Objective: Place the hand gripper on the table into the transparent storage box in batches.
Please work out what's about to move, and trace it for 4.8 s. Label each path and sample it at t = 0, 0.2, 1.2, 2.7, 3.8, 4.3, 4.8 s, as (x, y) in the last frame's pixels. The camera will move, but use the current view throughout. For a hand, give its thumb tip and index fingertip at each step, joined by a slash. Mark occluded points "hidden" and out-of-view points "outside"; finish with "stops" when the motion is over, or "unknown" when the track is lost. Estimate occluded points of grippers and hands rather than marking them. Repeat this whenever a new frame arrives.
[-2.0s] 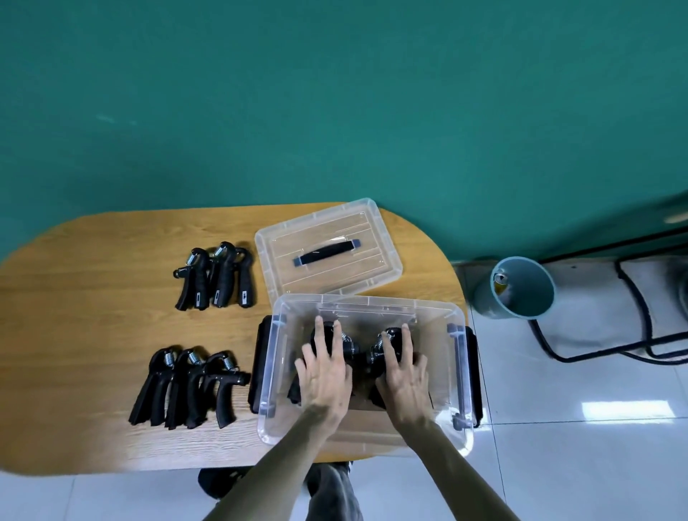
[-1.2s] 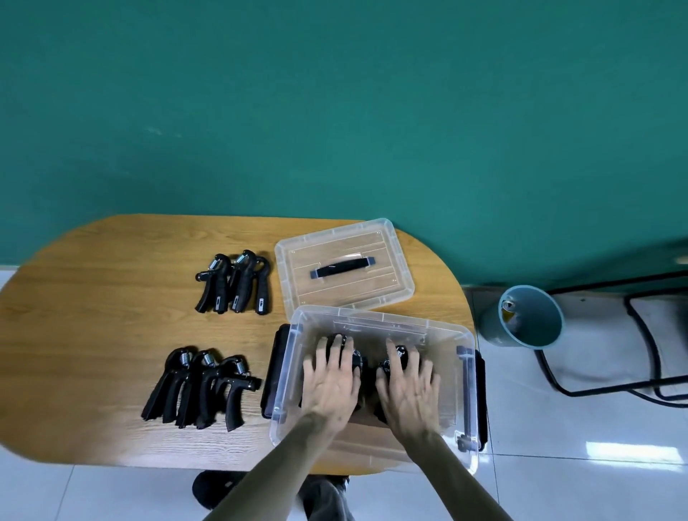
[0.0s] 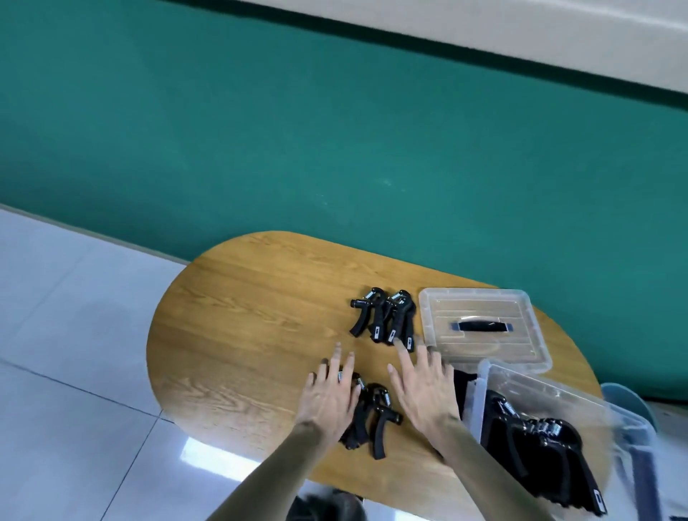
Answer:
bunch of black hand grippers: (339, 402) (339, 402) (326, 395) (349, 363) (525, 429) (507, 431) (503, 428)
bunch of black hand grippers: (371, 313) (371, 313) (372, 308) (412, 360) (590, 456) (570, 455) (567, 455)
left hand: (359, 382)/(349, 348) (352, 388)/(342, 359) (337, 408)/(335, 366) (362, 369)/(354, 329) (542, 432)/(537, 390) (521, 436)/(520, 398) (516, 433)/(515, 396)
right hand: (394, 364)/(403, 344) (382, 359)/(390, 337) (347, 318)/(358, 294) (400, 384)/(403, 338) (579, 471)/(587, 424) (568, 472)/(569, 428) (557, 465)/(565, 426)

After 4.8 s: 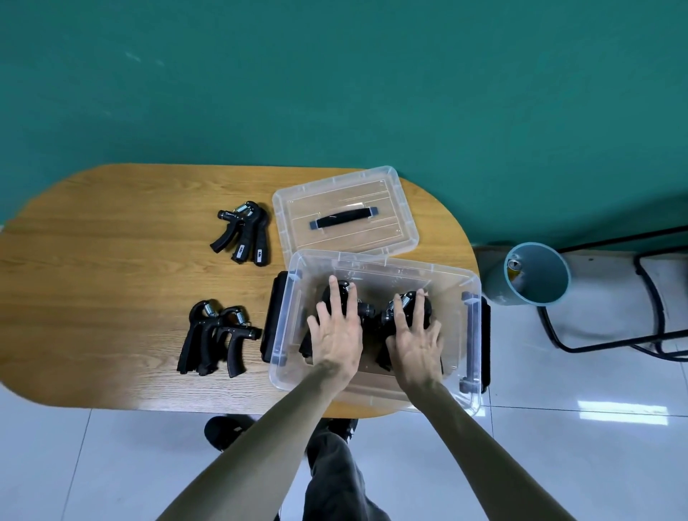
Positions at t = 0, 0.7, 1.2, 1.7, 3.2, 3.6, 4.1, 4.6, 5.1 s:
bunch of black hand grippers: (201, 336) (201, 336) (201, 336) (201, 336) (200, 327) (189, 331) (122, 321) (200, 313) (330, 317)
bunch of black hand grippers: (238, 230) (238, 230) (238, 230) (238, 230) (229, 225) (216, 237) (183, 285) (290, 314) (422, 326)
left hand: (350, 319)/(346, 282) (307, 306)/(287, 268) (202, 320)/(187, 288) (187, 338)/(171, 310) (221, 346)/(208, 299) (206, 347)/(200, 304) (149, 332)/(131, 284) (224, 324)/(219, 271) (348, 321)/(345, 275)
right hand: (394, 338)/(402, 298) (329, 304)/(344, 267) (210, 294)/(231, 261) (194, 283)/(214, 261) (233, 241)/(225, 209) (222, 257)/(207, 224) (197, 315)/(179, 263) (294, 349)/(289, 283) (407, 352)/(416, 301)

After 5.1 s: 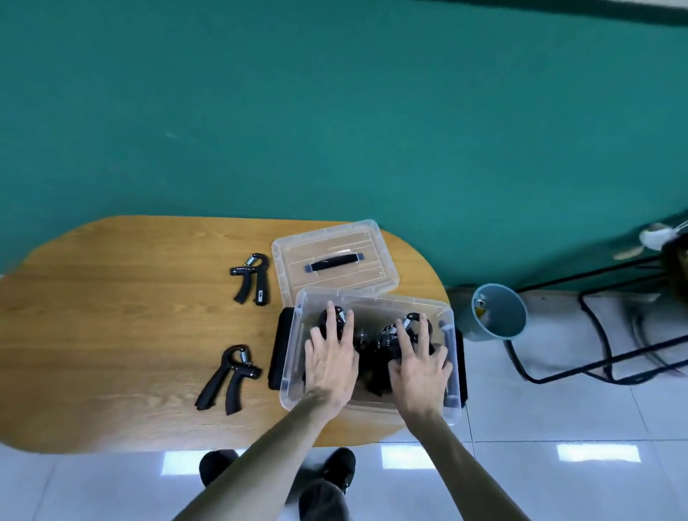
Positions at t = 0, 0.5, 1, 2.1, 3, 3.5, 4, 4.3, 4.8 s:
bunch of black hand grippers: (334, 342) (337, 343) (335, 343) (320, 343) (320, 343) (320, 343) (320, 343) (320, 343) hidden
bunch of black hand grippers: (410, 347) (398, 348) (396, 349) (397, 354) stops
black hand gripper: (231, 377) (231, 377) (231, 377) (231, 377) (235, 375) (205, 366) (171, 355) (153, 334) (234, 333)
black hand gripper: (253, 277) (253, 277) (253, 277) (253, 277) (252, 273) (244, 287) (235, 303) (234, 315) (319, 338)
left hand: (348, 346)/(345, 306) (346, 348)/(346, 312) (354, 341)/(343, 310) (210, 366)/(203, 340) (241, 391)/(234, 347) unknown
right hand: (398, 372)/(403, 328) (393, 363)/(394, 324) (379, 355)/(390, 323) (227, 316)/(241, 292) (234, 289)/(246, 264) unknown

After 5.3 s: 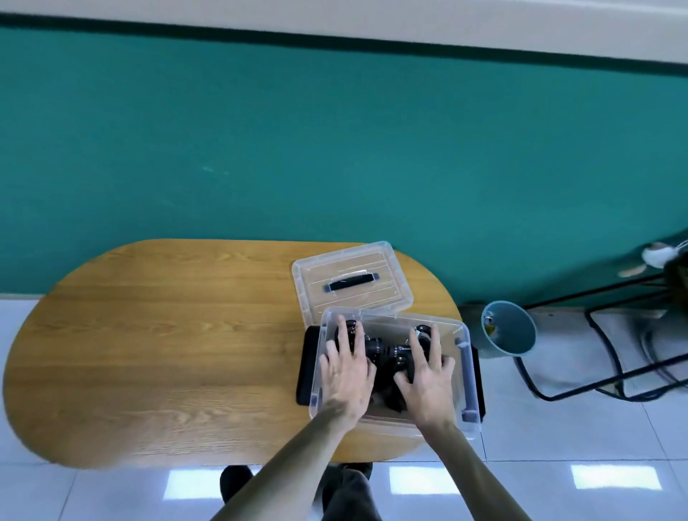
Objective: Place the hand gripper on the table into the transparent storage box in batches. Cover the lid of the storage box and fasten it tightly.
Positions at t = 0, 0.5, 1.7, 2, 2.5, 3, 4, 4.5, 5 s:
black hand gripper: (416, 359) (414, 367) (421, 376) (421, 376) (421, 376) (421, 376) (421, 376) (421, 376) hidden
clear plastic lid with black handle: (351, 281) (351, 281) (351, 281) (351, 281) (351, 281) (352, 283) (357, 273) (372, 248) (399, 316)
left hand: (366, 360)/(353, 320) (374, 356)/(363, 321) (335, 283)/(319, 256) (328, 277)/(312, 254) (336, 265)/(319, 249) (331, 277)/(314, 259) (346, 271)/(328, 253) (358, 246)/(339, 224) (381, 309)/(366, 283)
right hand: (403, 373)/(416, 331) (414, 381)/(420, 340) (398, 304)/(409, 289) (395, 293)/(406, 281) (392, 255)/(398, 246) (380, 267)/(384, 250) (374, 265)/(380, 248) (394, 244)/(402, 225) (425, 318)/(435, 298)

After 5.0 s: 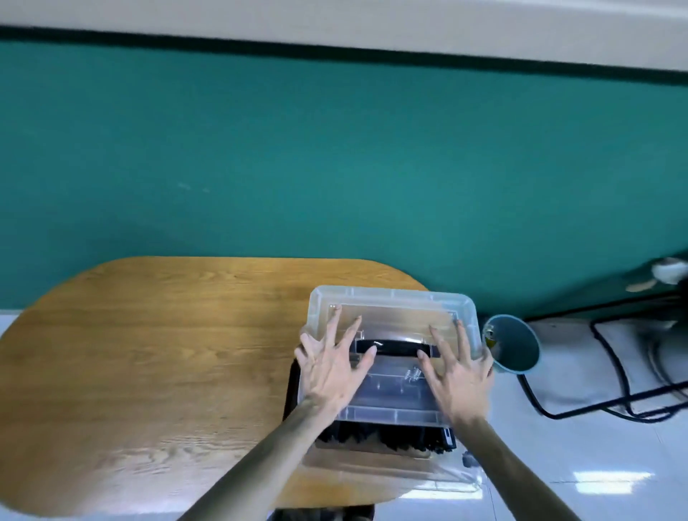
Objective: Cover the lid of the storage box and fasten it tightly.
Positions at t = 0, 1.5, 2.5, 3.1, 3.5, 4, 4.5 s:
clear plastic lid with black handle: (393, 350) (390, 409) stops
left hand: (372, 347)/(356, 314) (370, 410)/(353, 369) (364, 390)/(345, 349) (343, 410)/(319, 366) (342, 409)/(322, 367) (342, 412)/(321, 368) (367, 411)/(337, 372)
right hand: (421, 355)/(432, 330) (427, 419)/(440, 386) (432, 399)/(446, 365) (440, 422)/(463, 381) (442, 423)/(462, 383) (446, 421)/(464, 384) (423, 418)/(449, 386)

